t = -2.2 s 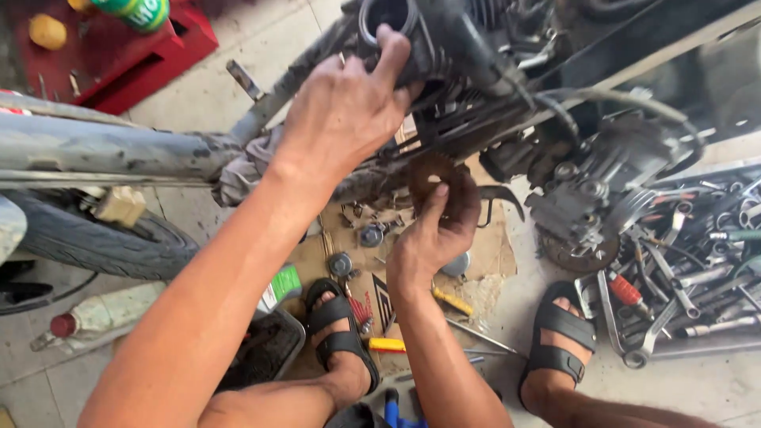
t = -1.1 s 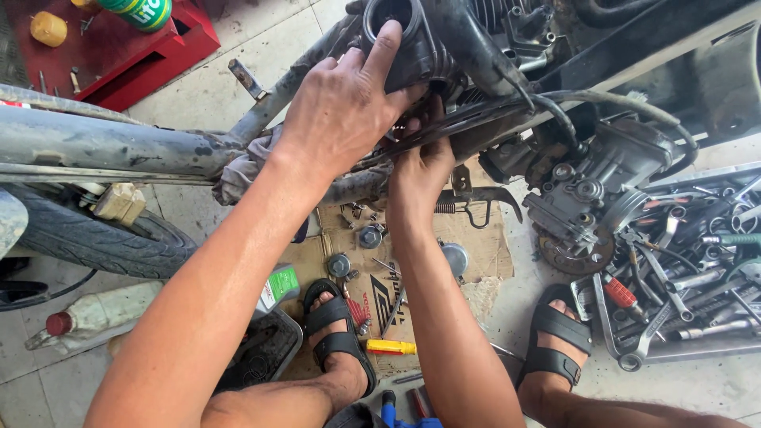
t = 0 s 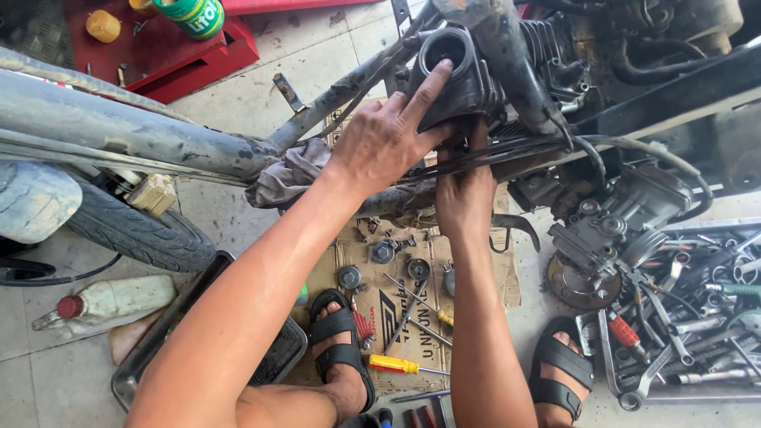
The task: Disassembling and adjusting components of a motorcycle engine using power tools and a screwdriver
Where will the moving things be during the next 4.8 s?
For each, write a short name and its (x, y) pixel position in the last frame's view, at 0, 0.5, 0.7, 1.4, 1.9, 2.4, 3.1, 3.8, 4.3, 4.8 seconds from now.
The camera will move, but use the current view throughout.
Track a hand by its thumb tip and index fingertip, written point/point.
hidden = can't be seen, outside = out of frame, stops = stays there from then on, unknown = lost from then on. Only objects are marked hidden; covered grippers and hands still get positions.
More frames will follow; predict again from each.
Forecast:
small toothed cam sprocket: (457, 143) (458, 140) hidden hidden hidden hidden hidden (456, 159) (455, 150) (459, 150)
left hand: (429, 120)/(447, 117) (440, 117)/(451, 101) (442, 117)/(451, 104) (453, 109)/(447, 114) (464, 121)/(463, 121) (446, 143)/(431, 141) (450, 141)/(424, 145) (438, 141)/(421, 145) (441, 139)/(421, 153) (441, 139)/(423, 154)
right hand: (449, 158)/(479, 117) (441, 158)/(477, 120) (444, 154)/(447, 134) (373, 264)/(369, 255) (437, 218)/(444, 198) (412, 204)/(425, 182) (372, 296)/(360, 276) (479, 187)/(499, 171) (469, 173)/(477, 169) (448, 171)/(476, 177)

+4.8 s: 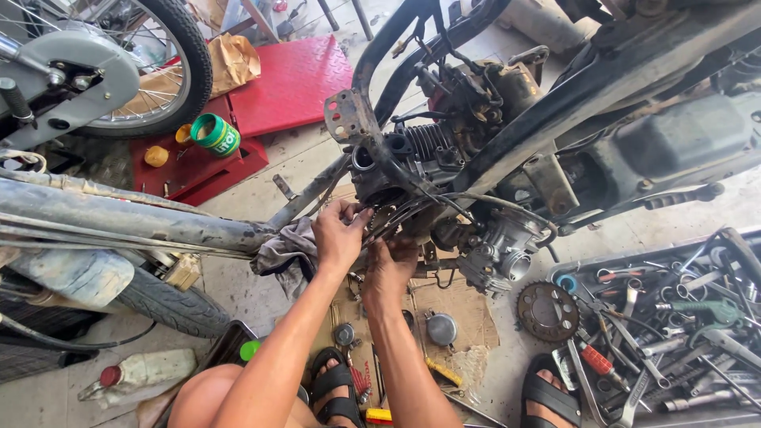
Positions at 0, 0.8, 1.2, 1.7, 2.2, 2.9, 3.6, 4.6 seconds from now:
right hand: (376, 235)/(400, 238) (386, 235)/(401, 232) (379, 225)/(393, 222) (374, 232)/(392, 228) (375, 230)/(393, 227) (377, 229)/(394, 228) (377, 225)/(395, 225) (378, 220)/(382, 217)

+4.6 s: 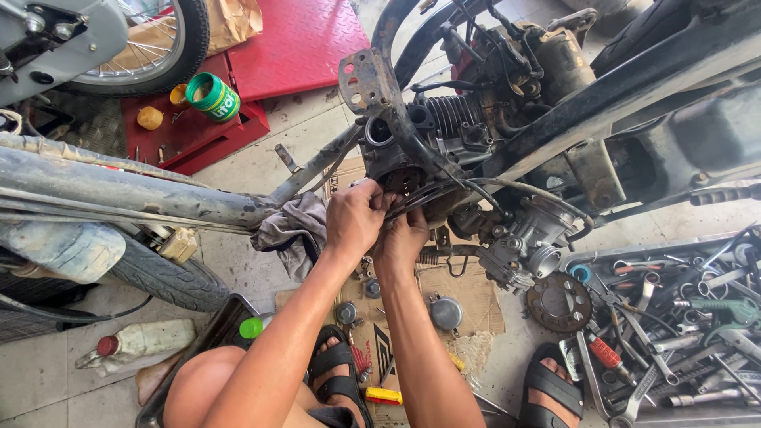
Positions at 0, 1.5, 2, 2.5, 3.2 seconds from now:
left hand: (390, 199)/(376, 210) (389, 194)/(380, 202) (397, 164)/(361, 129) (402, 176)/(378, 116) (395, 178)/(373, 118)
right hand: (397, 198)/(402, 194) (403, 203)/(411, 189) (390, 204)/(406, 179) (394, 202)/(405, 175) (384, 211)/(406, 175)

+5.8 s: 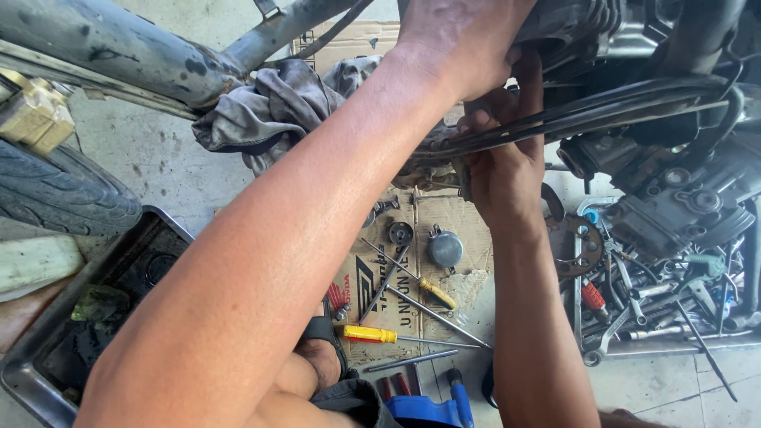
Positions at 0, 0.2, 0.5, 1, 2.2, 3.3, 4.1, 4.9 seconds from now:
slim screwdriver with worn pale yellow handle: (422, 284) (422, 284) (422, 284) (424, 275) (562, 162) hidden (602, 147) (601, 133)
right hand: (483, 114)/(534, 58) (483, 112)/(537, 58) (499, 148)/(531, 109) (434, 293)/(431, 272) (570, 213)/(571, 150) (627, 170)/(597, 111) (605, 213)/(611, 160) (613, 184)/(607, 132)

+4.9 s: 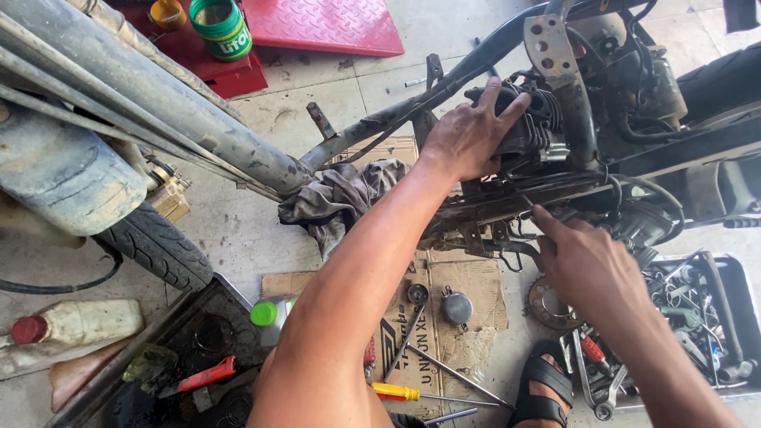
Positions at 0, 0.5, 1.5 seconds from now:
slim screwdriver with worn pale yellow handle: (531, 206) (518, 219) (497, 240)
left hand: (487, 163)/(525, 91) (485, 161)/(527, 89) (481, 166)/(503, 105)
right hand: (545, 237)/(539, 206) (570, 216)/(563, 198) (492, 264)/(499, 242)

